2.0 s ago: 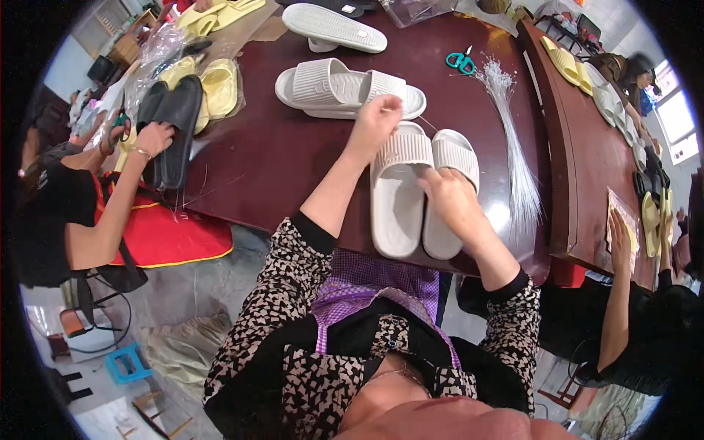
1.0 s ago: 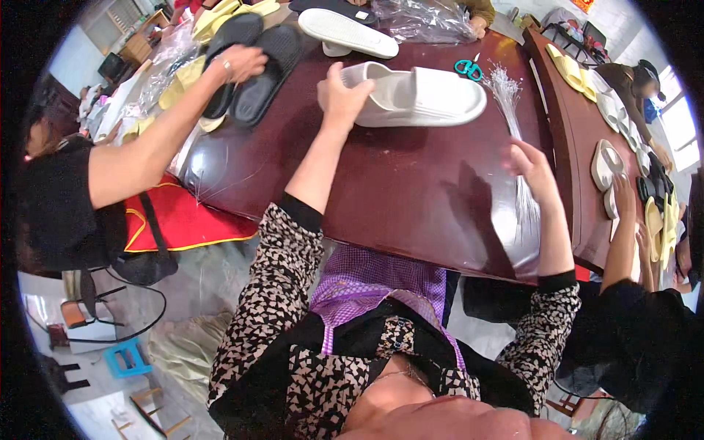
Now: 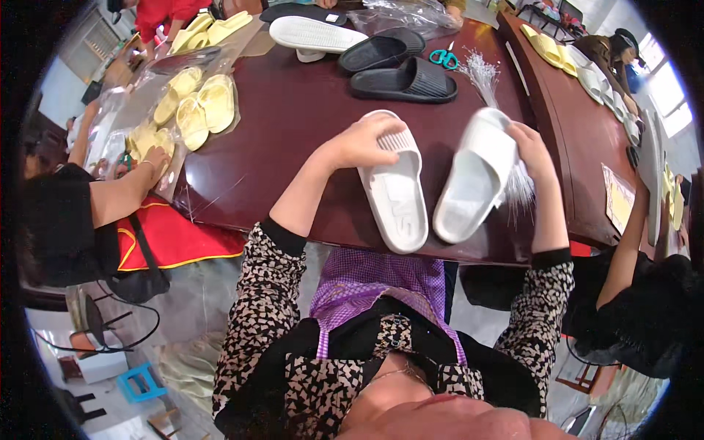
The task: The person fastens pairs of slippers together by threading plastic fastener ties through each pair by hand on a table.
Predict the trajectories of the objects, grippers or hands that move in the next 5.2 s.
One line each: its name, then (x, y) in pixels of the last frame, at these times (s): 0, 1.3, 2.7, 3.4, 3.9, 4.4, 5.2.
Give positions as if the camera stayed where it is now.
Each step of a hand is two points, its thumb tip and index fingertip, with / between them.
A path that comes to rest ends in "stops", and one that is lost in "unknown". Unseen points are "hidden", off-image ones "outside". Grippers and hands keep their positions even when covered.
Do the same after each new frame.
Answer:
white slipper: (393, 181) (389, 167) (384, 162) stops
white slipper: (476, 176) (437, 163) stops
plastic fastener tie: hidden hidden (508, 161) (442, 110) (426, 81) (386, 83) (417, 122)
bundle of plastic fastener ties: (504, 130) (506, 137) (509, 130) (509, 130) (501, 126) (499, 128) (492, 116)
left hand: (393, 155)/(400, 124) (416, 152)/(423, 141) (482, 160)/(488, 158) (444, 127)/(455, 130) (430, 117)/(444, 120) (388, 109)/(403, 109) (402, 126)/(414, 131)
right hand: (510, 125)/(502, 125) (525, 153)/(525, 153) (527, 163)/(525, 158) (466, 162)/(462, 141) (493, 155)/(495, 134) (495, 159)/(494, 140) (500, 160)/(495, 145)

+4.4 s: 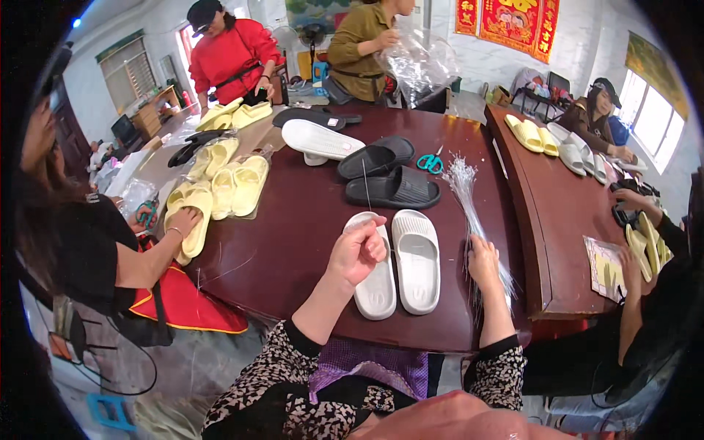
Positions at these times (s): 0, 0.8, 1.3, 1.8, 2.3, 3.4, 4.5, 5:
plastic fastener tie: (368, 198) (397, 229) (397, 242) (398, 242) (397, 239) (444, 292) (395, 241) (390, 208)
left hand: (369, 221)/(382, 220) (384, 233)/(394, 237) (389, 245)/(399, 249) (387, 248)/(396, 251) (384, 248)/(393, 252) (375, 297)/(375, 290) (387, 277)/(383, 277) (376, 263)/(375, 261)
right hand: (474, 254)/(473, 236) (479, 254)/(475, 240) (483, 248)/(478, 238) (477, 247)/(474, 242) (465, 246)/(460, 235) (499, 266)/(497, 263) (424, 252)/(416, 245) (414, 202)/(415, 199)

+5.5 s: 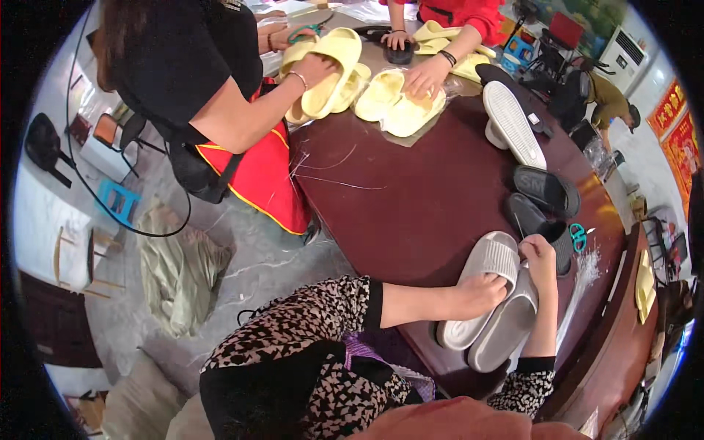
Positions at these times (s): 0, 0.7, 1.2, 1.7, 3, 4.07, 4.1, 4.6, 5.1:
white slipper: (480, 288) (466, 294) (464, 286) (488, 288) (474, 304) stops
plastic fastener tie: (520, 258) (502, 252) (503, 243) (544, 281) (533, 292) stops
left hand: (492, 299)/(494, 293) (488, 302)/(489, 299) (482, 291)/(482, 292) (492, 296)/(505, 292) (526, 288)/(526, 289) (534, 284)/(535, 284) stops
right hand: (527, 245)/(526, 244) (508, 257)/(505, 256) (503, 248)/(502, 245) (547, 273)/(546, 271) (537, 297)/(537, 292) (535, 296)/(532, 293) stops

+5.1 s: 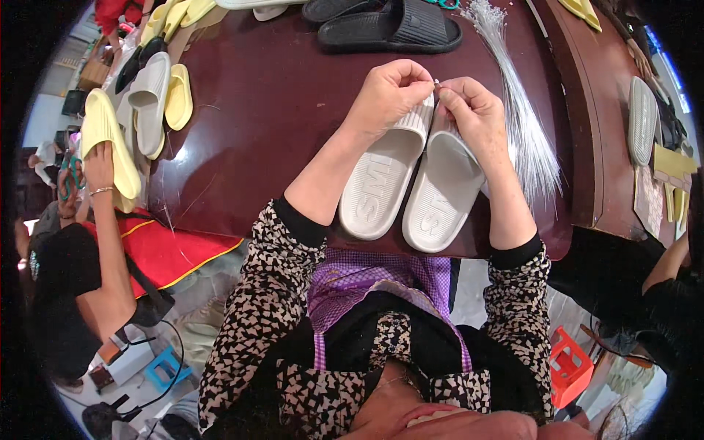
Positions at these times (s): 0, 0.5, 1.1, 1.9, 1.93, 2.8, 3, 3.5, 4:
right hand: (442, 91)/(438, 91) (443, 98)/(440, 97) (450, 94)/(447, 95) (449, 90)/(446, 91) (448, 89)/(446, 90) (454, 87)/(451, 85) (454, 88)/(450, 86) (454, 91)/(450, 87) (452, 97)/(448, 93)

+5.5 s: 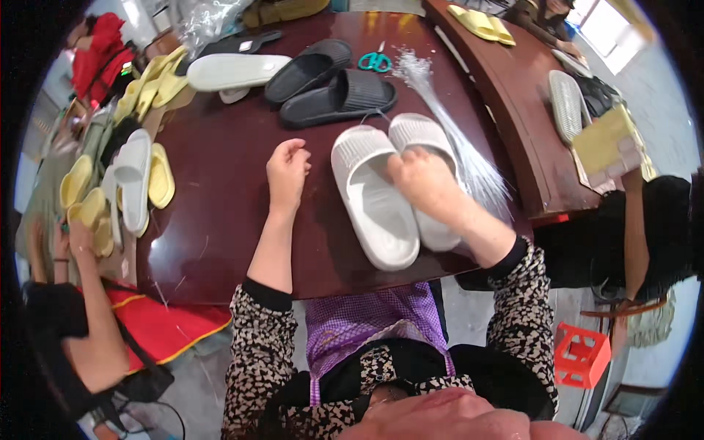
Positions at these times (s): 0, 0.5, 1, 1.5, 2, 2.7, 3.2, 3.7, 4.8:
white slipper: (374, 198) (523, 92) (529, 71) (529, 71) (529, 71) hidden hidden hidden hidden
white slipper: (429, 176) (561, 110) (565, 92) (565, 92) (565, 92) hidden hidden hidden hidden
pair of black slippers: (328, 86) (328, 86) (322, 87) (322, 88) (428, 75) (520, 75) (529, 65) (548, 67) (548, 67)
pair of yellow slippers: hidden hidden hidden hidden hidden hidden (116, 243) (116, 243) (289, 137)
bundle of plastic fastener ties: (451, 130) (451, 130) (451, 130) (451, 130) (451, 130) (451, 130) (451, 130) (451, 130) (459, 89)
left hand: (305, 151)/(306, 143) (312, 156)/(313, 149) (322, 162)/(324, 155) (323, 159)/(326, 153) (307, 153)/(307, 146) (313, 144)/(309, 138) (316, 145)/(315, 139) (325, 143)/(323, 135) (261, 146)/(248, 145)
right hand: (401, 169)/(402, 165) (508, 74)/(505, 68) (344, 77)/(335, 63) (343, 69)/(346, 72) (451, 59)/(452, 62) (505, 82)/(505, 66) (519, 84)/(517, 70) (487, 86)/(482, 77) (442, 84)/(444, 78)

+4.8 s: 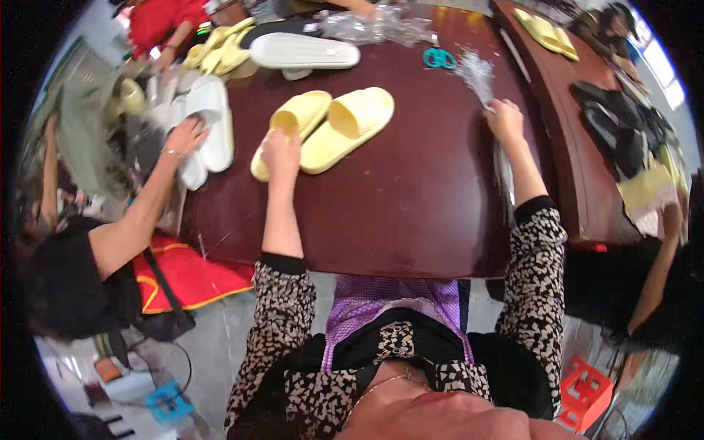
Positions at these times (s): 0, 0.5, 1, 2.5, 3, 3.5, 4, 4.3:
pair of yellow slippers: (324, 132) (343, 130) (407, 168) (400, 164) stops
plastic fastener tie: hidden hidden hidden (479, 113) (448, 76) (339, 38) (365, 74) (396, 91)
bundle of plastic fastener ties: (493, 121) (490, 117) (491, 124) (482, 122) stops
left hand: (296, 135)/(285, 131) (345, 119)/(337, 119) (403, 157)/(392, 161) (473, 113)/(476, 108) (424, 58)/(431, 60) (325, 35)/(332, 35) (356, 91)/(359, 98) (378, 119)/(381, 128)
right hand: (487, 111)/(490, 105) (489, 112)/(494, 111) (493, 108)/(495, 108) (489, 113)/(481, 114) (470, 132)/(475, 116) (473, 130)/(479, 115) (474, 131)/(477, 117) (482, 113)/(480, 99)

